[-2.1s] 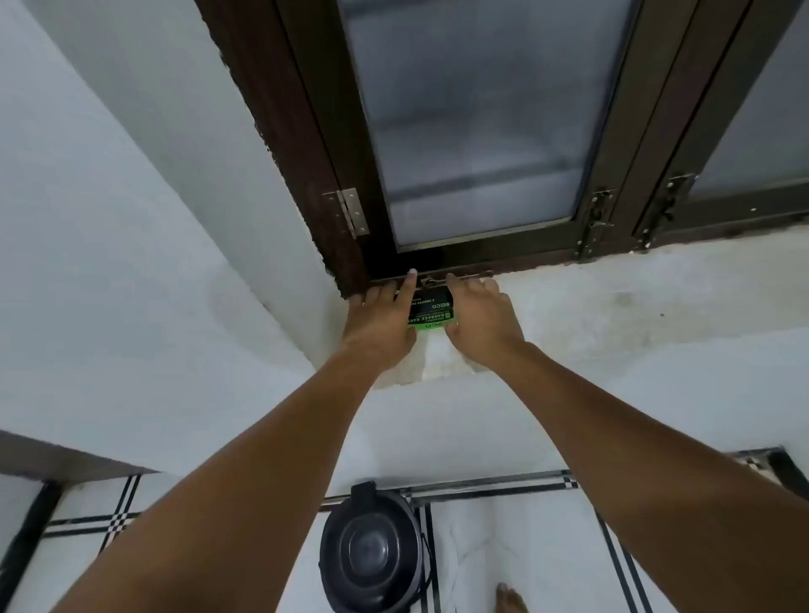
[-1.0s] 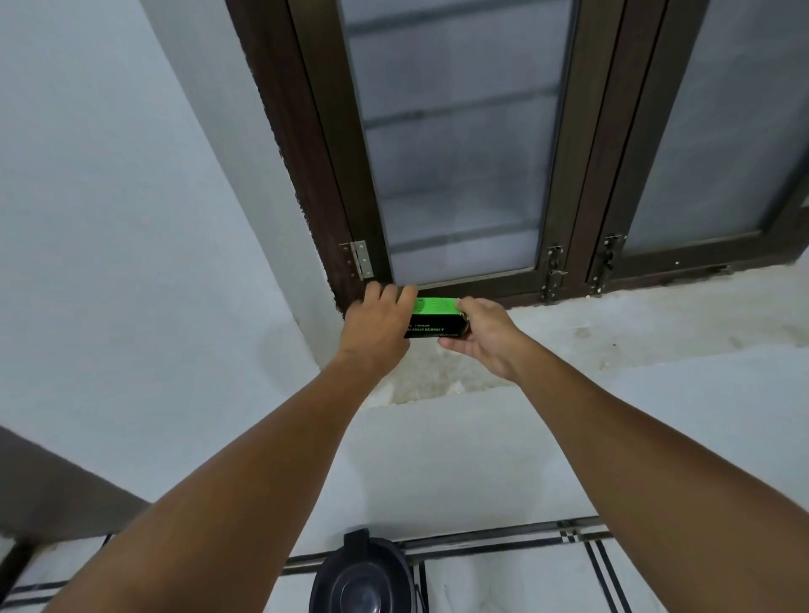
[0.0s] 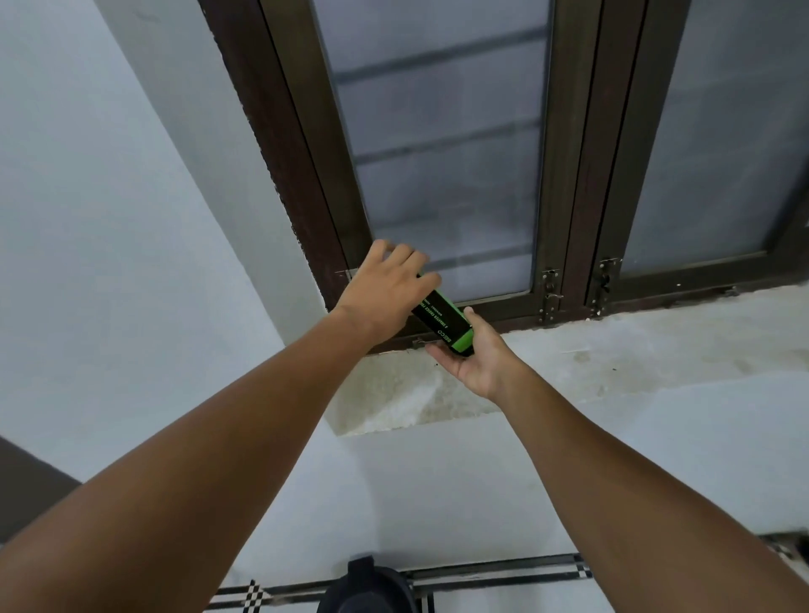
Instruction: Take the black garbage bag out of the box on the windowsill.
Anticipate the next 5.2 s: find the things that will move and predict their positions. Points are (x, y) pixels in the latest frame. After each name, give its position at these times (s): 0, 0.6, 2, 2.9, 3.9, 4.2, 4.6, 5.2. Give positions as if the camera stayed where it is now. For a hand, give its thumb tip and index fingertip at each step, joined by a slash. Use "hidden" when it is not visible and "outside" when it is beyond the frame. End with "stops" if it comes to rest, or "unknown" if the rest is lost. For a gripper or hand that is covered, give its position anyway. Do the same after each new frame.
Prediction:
green and black garbage bag box: (432, 311) (389, 286) (387, 357) (359, 362) stops
roll of black garbage bags: hidden (457, 340) (452, 369) (416, 336) (387, 340) (385, 339) (386, 343) (386, 333)
black garbage bag: hidden hidden hidden hidden (429, 348) (428, 343) (436, 358) (435, 325)
left hand: (406, 304)/(426, 278) (360, 295)/(375, 262) (394, 382)/(398, 358) (424, 315)/(422, 326) (404, 326)/(405, 333) (409, 327)/(404, 332) (406, 304)/(409, 325) (414, 315)/(401, 318)
right hand: (460, 309)/(442, 326) (460, 318)/(459, 338) (473, 356)/(472, 356) (433, 317)/(425, 332) (424, 335)/(437, 340) (447, 330)/(452, 322) (410, 331)/(428, 342) (459, 316)/(454, 306)

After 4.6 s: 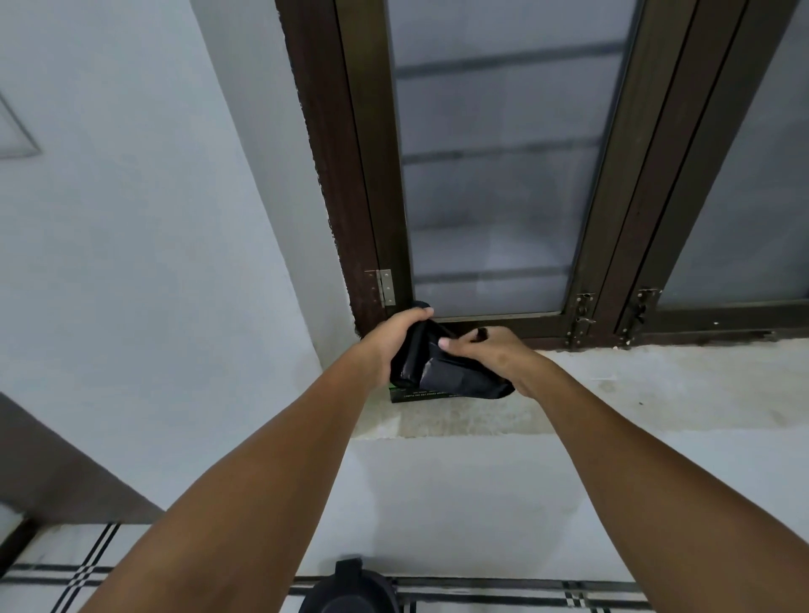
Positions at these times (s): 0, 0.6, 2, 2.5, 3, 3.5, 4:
roll of black garbage bags: (412, 350) (412, 339) (422, 363) (402, 362) (414, 358) (411, 366) (430, 369)
black garbage bag: (463, 372) (464, 337) (465, 363) (453, 360) (460, 363) (456, 383) (468, 385)
left hand: (438, 312)/(437, 334) (444, 325)/(427, 325) (438, 331)/(436, 333) (430, 328)/(420, 328) (441, 342)/(416, 336) (442, 315)/(427, 327) (464, 341)/(448, 356)
right hand: (440, 341)/(455, 354) (490, 331)/(486, 319) (462, 343)/(474, 341) (458, 330)/(457, 334) (457, 343)/(464, 336) (445, 352)/(453, 362) (451, 360)/(463, 359)

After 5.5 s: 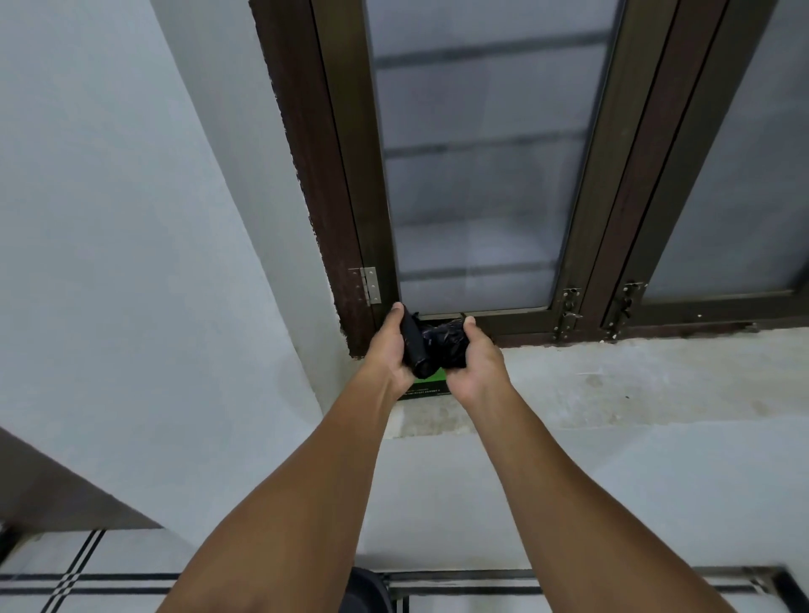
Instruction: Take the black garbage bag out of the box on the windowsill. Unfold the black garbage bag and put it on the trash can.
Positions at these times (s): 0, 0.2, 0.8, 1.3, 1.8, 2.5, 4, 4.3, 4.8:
green and black garbage bag box: (423, 384) (423, 384) (423, 384) (423, 384) (423, 384) (423, 384) (423, 384) (431, 361) (426, 356)
roll of black garbage bags: (416, 344) (414, 341) (417, 341) (404, 342) (417, 355) (407, 350) (440, 343) (465, 354) (466, 354)
black garbage bag: (449, 344) (452, 359) (445, 363) (440, 350) (459, 349) (485, 373) (532, 363) stops
left hand: (408, 300)/(426, 319) (413, 293)/(426, 317) (406, 297)/(430, 324) (386, 305)/(413, 318) (413, 311)/(434, 331) (422, 306)/(406, 323) (404, 323)/(414, 328) (414, 397)/(410, 361) (420, 384)/(419, 349)
right hand: (461, 316)/(453, 324) (436, 312)/(437, 342) (435, 321)/(417, 328) (452, 311)/(425, 324) (480, 309)/(455, 321) (470, 329)/(469, 354) (448, 336)/(456, 337) (471, 345)/(479, 345) (468, 342)/(471, 347)

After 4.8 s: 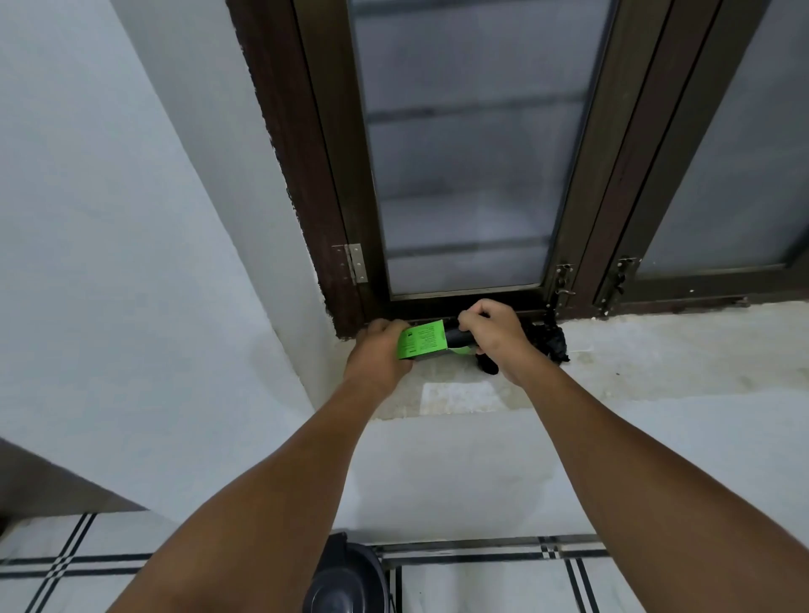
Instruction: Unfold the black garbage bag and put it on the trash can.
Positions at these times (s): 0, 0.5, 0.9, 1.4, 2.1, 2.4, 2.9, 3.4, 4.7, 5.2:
green and black garbage bag box: (415, 341) (409, 323) (406, 322) (407, 317) (408, 320) (411, 319) (409, 318) (402, 343) (393, 366) (393, 366)
black garbage bag: (531, 344) (531, 344) (531, 344) (531, 344) (531, 344) (531, 344) (531, 344) (531, 344) (490, 372) (375, 459)
left hand: (409, 364)/(407, 328) (417, 345)/(395, 323) (420, 343)/(396, 319) (416, 339)/(394, 317) (411, 340)/(393, 316) (411, 340)/(394, 315) (410, 338)/(386, 305) (398, 342)/(371, 332) (483, 359)/(479, 365) (289, 393)/(302, 390)
right hand: (459, 321)/(461, 326) (442, 302)/(442, 314) (451, 305)/(474, 283) (443, 300)/(446, 297) (448, 299)/(447, 308) (446, 296)/(452, 300) (447, 304)/(439, 305) (444, 329)/(433, 325) (498, 341)/(496, 338) (424, 461)/(426, 477)

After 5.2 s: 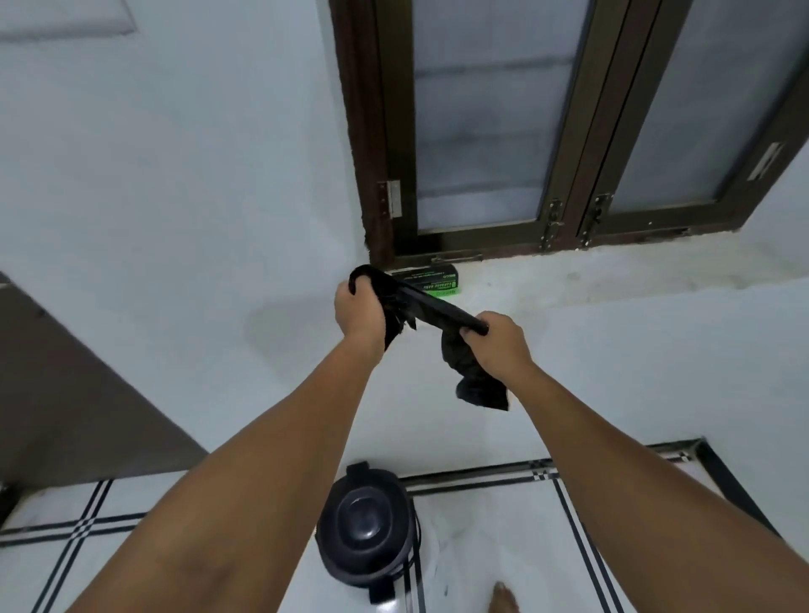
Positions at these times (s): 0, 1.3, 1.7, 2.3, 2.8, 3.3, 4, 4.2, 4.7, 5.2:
black garbage bag: (436, 322) (313, 461) (309, 441) (342, 485) (336, 512) (335, 532) (318, 507) (311, 509) (323, 538) (305, 554)
left hand: (369, 277)/(373, 281) (262, 449)/(279, 447) (288, 427)/(292, 446) (313, 441)/(304, 451) (281, 477)/(280, 476) (265, 482)/(284, 467) (272, 483)/(259, 477) (281, 496)/(259, 473) (223, 534)/(235, 509) (237, 524)/(241, 508)
right hand: (468, 328)/(471, 338) (357, 425)/(371, 440) (305, 451)/(320, 475) (383, 449)/(376, 431) (366, 497)/(385, 488) (404, 480)/(400, 462) (376, 493)/(354, 490) (346, 492)/(339, 490) (394, 512)/(391, 489) (368, 509)/(362, 488)

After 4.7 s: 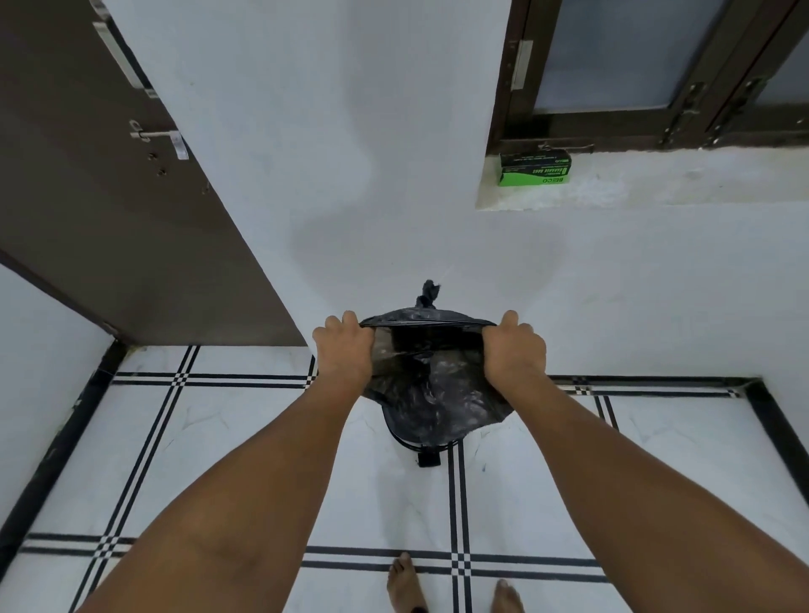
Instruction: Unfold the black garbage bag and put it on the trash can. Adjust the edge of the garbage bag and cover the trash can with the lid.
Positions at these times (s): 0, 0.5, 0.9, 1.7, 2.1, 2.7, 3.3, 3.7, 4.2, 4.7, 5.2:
black garbage bag: (432, 374) (413, 386) (420, 399) (429, 439) (429, 451) (430, 441) (424, 419) (426, 414) (428, 409) stops
left hand: (351, 357)/(358, 342) (358, 356)/(360, 345) (384, 387)/(393, 366) (407, 432)/(408, 436) (411, 441)/(409, 432) (395, 442)/(394, 427) (377, 419)/(373, 412) (381, 396)/(386, 397) (391, 375)/(392, 382) (386, 377)/(391, 390) (422, 415)/(421, 413)
right hand: (499, 359)/(495, 343) (475, 355)/(467, 341) (465, 368)/(467, 363) (452, 399)/(457, 391) (455, 422)/(463, 413) (465, 442)/(467, 429) (469, 409)/(466, 402) (461, 393)/(458, 396) (451, 362)/(450, 380) (455, 374)/(456, 373) (438, 402)/(438, 382)

